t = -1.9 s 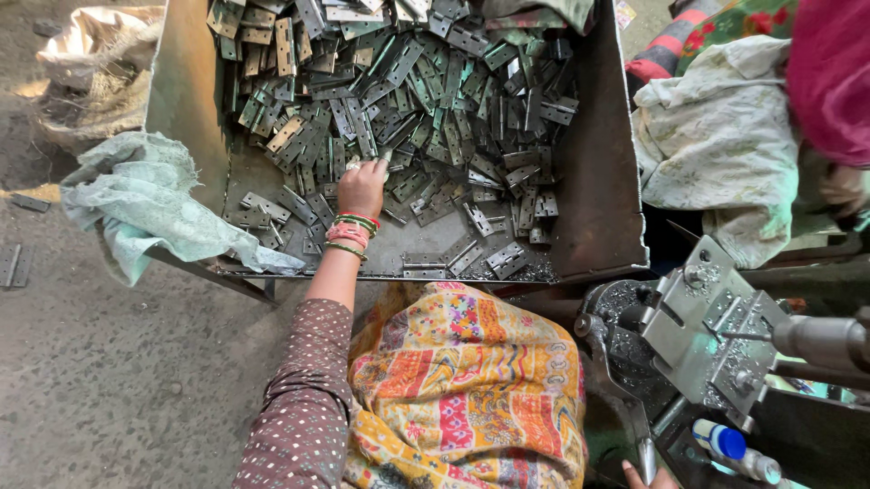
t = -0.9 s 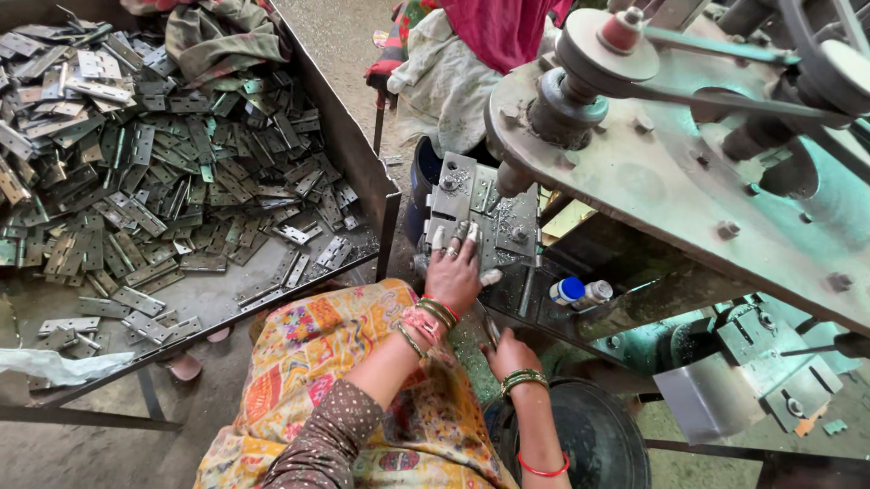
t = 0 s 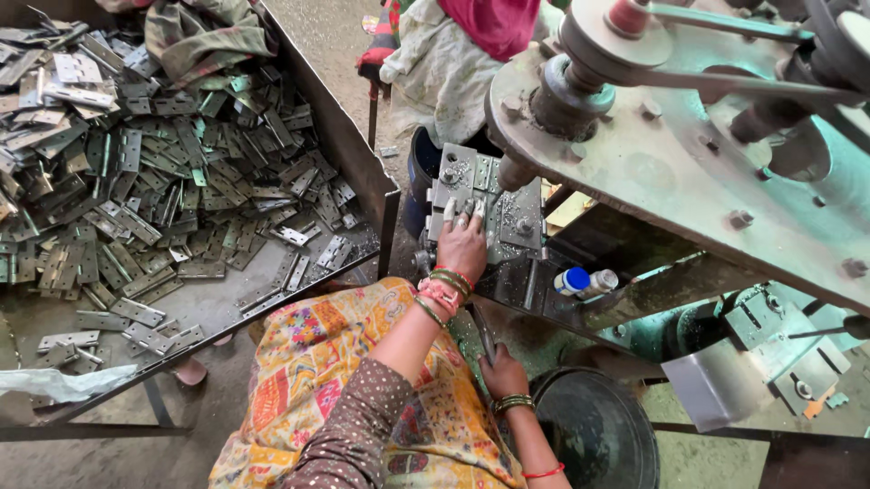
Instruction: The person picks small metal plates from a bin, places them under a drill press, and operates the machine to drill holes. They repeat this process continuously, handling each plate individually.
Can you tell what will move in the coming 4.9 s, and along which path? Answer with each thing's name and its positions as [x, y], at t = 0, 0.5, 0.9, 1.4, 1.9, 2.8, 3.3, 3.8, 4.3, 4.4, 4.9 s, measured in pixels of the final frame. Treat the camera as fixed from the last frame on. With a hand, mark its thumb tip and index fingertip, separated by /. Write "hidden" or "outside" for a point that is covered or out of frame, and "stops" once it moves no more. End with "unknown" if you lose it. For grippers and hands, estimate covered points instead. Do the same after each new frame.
drill press feed lever: [481, 326] [479, 328] [492, 311] [481, 324] [483, 326] [498, 309] [497, 309] [494, 313] [489, 308] [487, 317] [492, 312]
small steel hinge plate: [476, 212] [471, 208] [478, 200] [478, 189] [481, 188] [482, 237] [487, 221] [477, 236] [477, 213] [479, 211] [479, 219]
left hand: [480, 241]/[477, 236] [480, 233]/[475, 232] [477, 230]/[475, 229] [474, 226]/[473, 226] [476, 224]/[474, 225] [481, 270]/[479, 265] [489, 242]/[487, 229] [493, 273]/[473, 238] [478, 238]/[477, 231] [478, 236]/[478, 230] [478, 244]/[476, 245]
right hand: [477, 356]/[495, 355] [479, 356]/[496, 354] [486, 345]/[508, 343] [482, 352]/[501, 349] [478, 356]/[498, 352] [510, 315]/[523, 308] [505, 323]/[518, 316] [490, 336]/[509, 317] [487, 340]/[509, 331] stops

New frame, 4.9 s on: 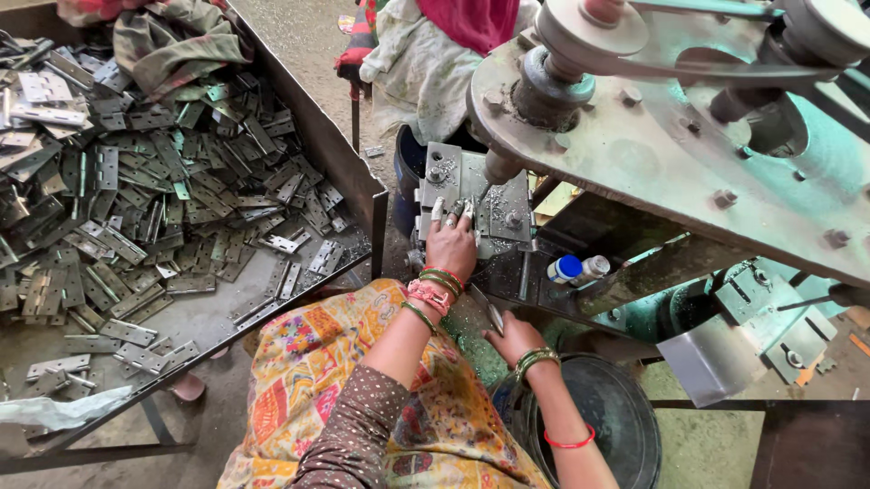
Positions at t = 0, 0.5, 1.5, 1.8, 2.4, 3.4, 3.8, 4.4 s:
drill press feed lever: [487, 307] [481, 318] [480, 325] [473, 319] [475, 295] [503, 281] [526, 276] [505, 301]
small steel hinge plate: [466, 215] [465, 212] [470, 185] [464, 178] [461, 184] stops
left hand: [467, 240]/[465, 241] [467, 237]/[466, 236] [470, 221]/[467, 221] [463, 219]/[463, 216] [312, 284]/[292, 281] [351, 282]/[328, 273] [352, 282]/[334, 272] [238, 253]/[214, 248]
right hand: [484, 336]/[504, 330] [482, 343]/[499, 336] [478, 345]/[497, 343] [476, 350]/[492, 338] [494, 333]/[518, 328] [529, 315]/[548, 309] [551, 316]/[575, 307] [515, 338]/[537, 335]

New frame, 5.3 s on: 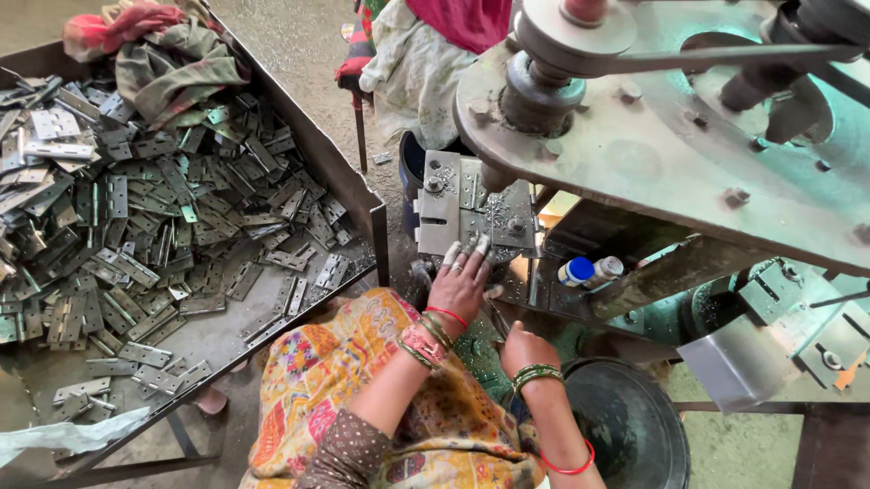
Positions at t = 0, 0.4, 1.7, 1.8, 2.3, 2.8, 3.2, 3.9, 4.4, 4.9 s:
small steel hinge plate: [472, 190] [471, 181] [468, 178] [468, 178] [468, 178] [471, 160] stops
small steel hinge plate: [469, 249] [465, 222] [463, 215] [464, 217] [462, 214] [468, 197] [464, 196] [467, 203] [460, 245] [464, 204]
left hand: [486, 277]/[484, 245] [473, 254]/[469, 242] [470, 241]/[465, 237] [469, 243]/[465, 239] [467, 245]/[465, 242] [473, 229]/[470, 228] [471, 232]/[468, 234] [476, 239]/[474, 237] [474, 282]/[466, 274] [474, 236]/[469, 237]
right hand: [502, 339]/[520, 333] [494, 347]/[520, 337] [487, 353]/[508, 347] [490, 347]/[513, 341] [484, 359]/[502, 347] [487, 352]/[507, 345] [489, 338]/[514, 333] stops

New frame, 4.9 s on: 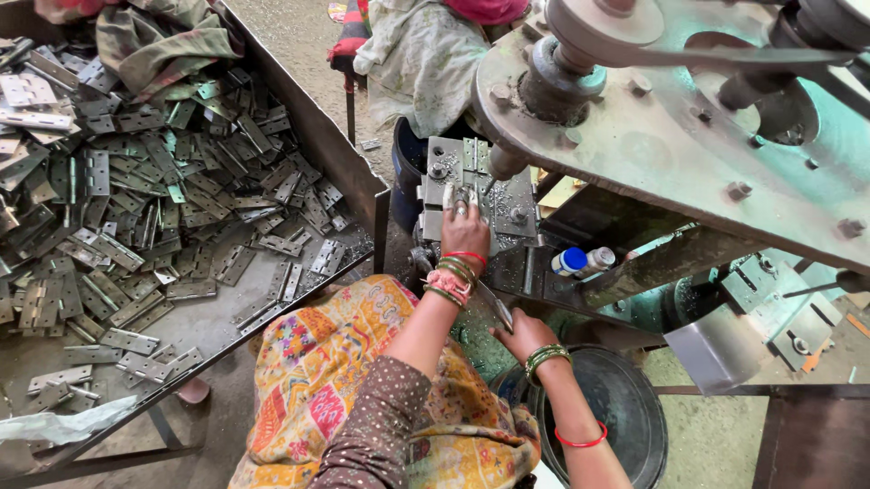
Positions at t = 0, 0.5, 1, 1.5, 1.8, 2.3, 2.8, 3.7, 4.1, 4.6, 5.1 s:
drill press feed lever: [495, 303] [490, 322] [495, 306] [488, 314] [492, 319] [499, 309] [501, 315] [525, 307] [521, 302] [509, 301] [493, 312]
small steel hinge plate: [470, 194] [472, 190] [471, 191] [470, 191] [480, 183] [478, 182] [482, 178] [486, 207] [470, 223] [471, 212] [471, 202]
left hand: [479, 226]/[474, 227] [481, 218]/[475, 217] [477, 228]/[473, 230] [474, 224]/[470, 224] [478, 213]/[476, 211] [475, 220]/[473, 221] [477, 214]/[474, 214] [494, 228]/[492, 218] [482, 250]/[460, 221] [477, 234]/[473, 227] [477, 231]/[476, 220]
right hand: [491, 329]/[516, 326] [488, 346]/[503, 345] [491, 340]/[512, 334] [487, 342]/[507, 332] [491, 349]/[506, 345] [493, 340]/[514, 337] [496, 338]/[513, 332] [525, 306]/[534, 301] [524, 309]/[532, 304] [519, 309]/[527, 305] [486, 340]/[504, 330]

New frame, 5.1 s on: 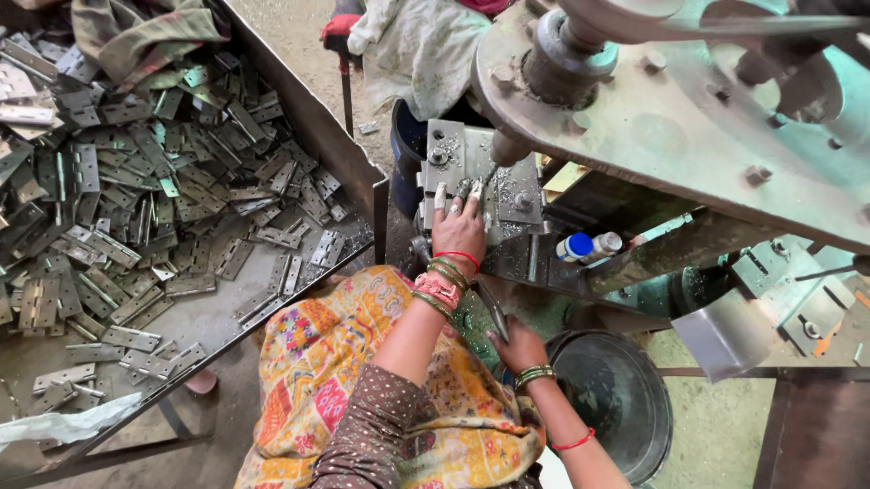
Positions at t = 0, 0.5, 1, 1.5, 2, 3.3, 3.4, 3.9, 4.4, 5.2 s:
drill press feed lever: [492, 308] [487, 318] [498, 298] [496, 309] [489, 313] [372, 293] stops
small steel hinge plate: [470, 194] [470, 202] [475, 182] [475, 187] [480, 167] stops
left hand: [477, 224]/[476, 212] [477, 223]/[474, 217] [478, 214]/[474, 210] [477, 216]/[475, 213] [484, 208]/[479, 207] [473, 300]/[478, 283] [458, 290]/[455, 278] [278, 248]/[244, 244] [155, 284]/[113, 278] [229, 272]/[229, 271]
right hand: [486, 334]/[505, 324] [490, 337]/[507, 333] [496, 328]/[517, 320] [494, 334]/[517, 321] [491, 339]/[507, 331] [542, 256]/[535, 259] [525, 266]/[519, 263] [390, 434]/[388, 424] [383, 419]/[386, 411] [368, 422]/[373, 414]

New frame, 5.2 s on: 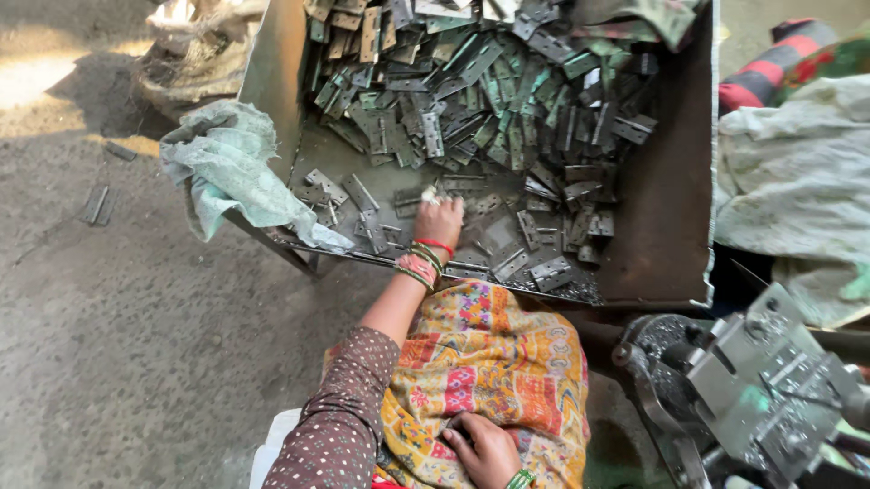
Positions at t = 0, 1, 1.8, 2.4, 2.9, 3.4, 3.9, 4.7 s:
drill press feed lever: [666, 421] [666, 421] outside outside outside [642, 480] [643, 472] [646, 482]
small steel hinge plate: [790, 376] [790, 376] [790, 376] [759, 357] [754, 350] [754, 350] [791, 335] hidden
small steel hinge plate: [438, 198] [711, 351] [708, 383] [706, 373] [707, 365] [703, 367] [733, 350] [738, 346]
left hand: [453, 207]/[454, 206] [704, 368]/[710, 330] [692, 424]/[691, 404] [691, 403]/[692, 385] [693, 394]/[691, 379] [693, 391]/[691, 379] [697, 385]/[692, 376] [699, 371]/[691, 365]
right hand: [448, 433]/[453, 428] [437, 434]/[436, 419] outside/[685, 488] [631, 481]/outside [616, 473]/outside [580, 466]/[597, 479] [568, 461]/[582, 472] [578, 464]/[593, 474]

